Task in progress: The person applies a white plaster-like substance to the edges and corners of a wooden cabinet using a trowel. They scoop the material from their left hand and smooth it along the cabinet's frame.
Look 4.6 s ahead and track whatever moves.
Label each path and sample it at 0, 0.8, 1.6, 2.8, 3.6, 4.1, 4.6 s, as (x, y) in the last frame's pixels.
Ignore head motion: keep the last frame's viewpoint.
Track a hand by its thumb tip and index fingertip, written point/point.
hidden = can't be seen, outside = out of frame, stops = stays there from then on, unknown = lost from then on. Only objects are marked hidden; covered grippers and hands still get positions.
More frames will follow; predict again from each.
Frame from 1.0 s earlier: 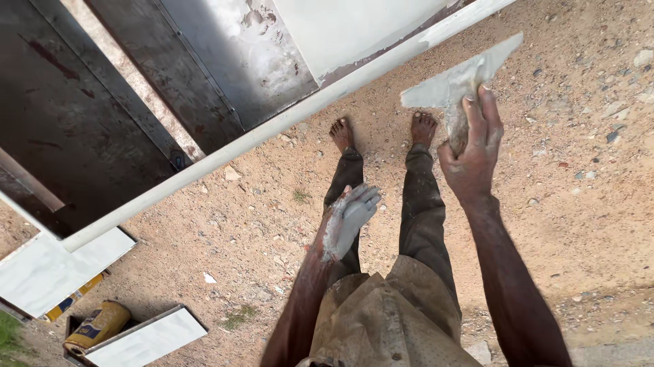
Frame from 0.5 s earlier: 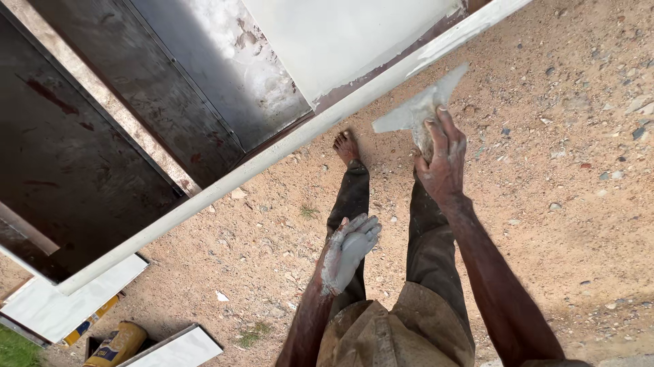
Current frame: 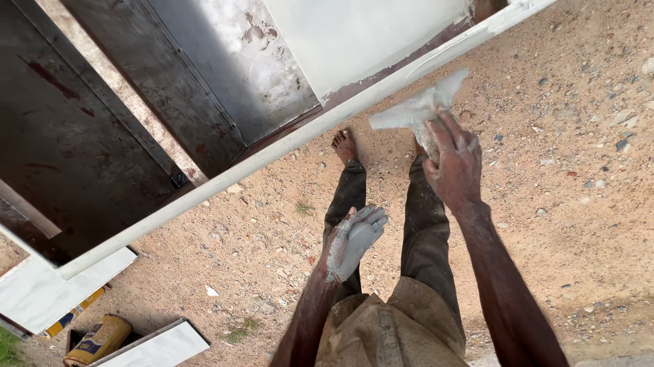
T-shaped plaster trowel: (421, 111) (444, 78) (509, 63) (518, 60) (520, 35) (511, 38) (521, 56)
left hand: (349, 209)/(374, 206) (349, 205)/(375, 199) (361, 205)/(386, 201) (376, 205)/(398, 202) (385, 198)/(409, 195) (382, 196)/(408, 194) (390, 192)/(414, 191)
right hand: (427, 153)/(437, 112) (460, 145)/(463, 87) (487, 109)/(516, 68) (496, 106)/(524, 60) (518, 106)/(531, 52) (510, 107)/(520, 52) (509, 120)/(526, 76)

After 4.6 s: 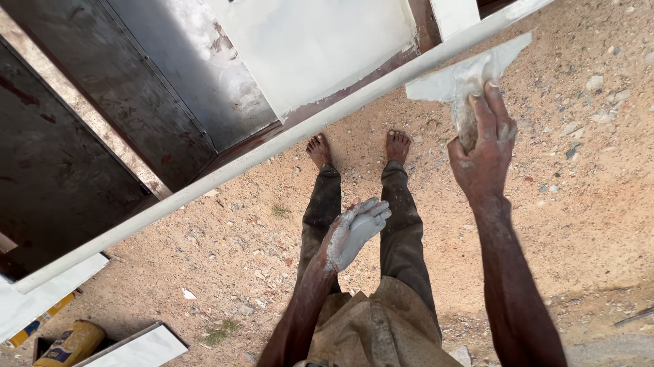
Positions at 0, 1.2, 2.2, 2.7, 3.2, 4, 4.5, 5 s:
T-shaped plaster trowel: (467, 81) (447, 70) (398, 207) (408, 161) (243, 195) outside (593, 177) (536, 51)
left hand: (352, 203)/(377, 201) (352, 202)/(377, 196) (347, 164)/(391, 142) (298, 214)/(330, 184) (308, 230)/(335, 208) (412, 166)/(465, 127) (437, 137)/(471, 122) (407, 207)/(427, 201)
right hand: (459, 137)/(471, 100) (450, 132)/(454, 84) (424, 258)/(420, 216) (438, 205)/(408, 155) (293, 213)/(236, 189) outside/(647, 143) (610, 219)/(559, 167) (502, 84)/(545, 26)

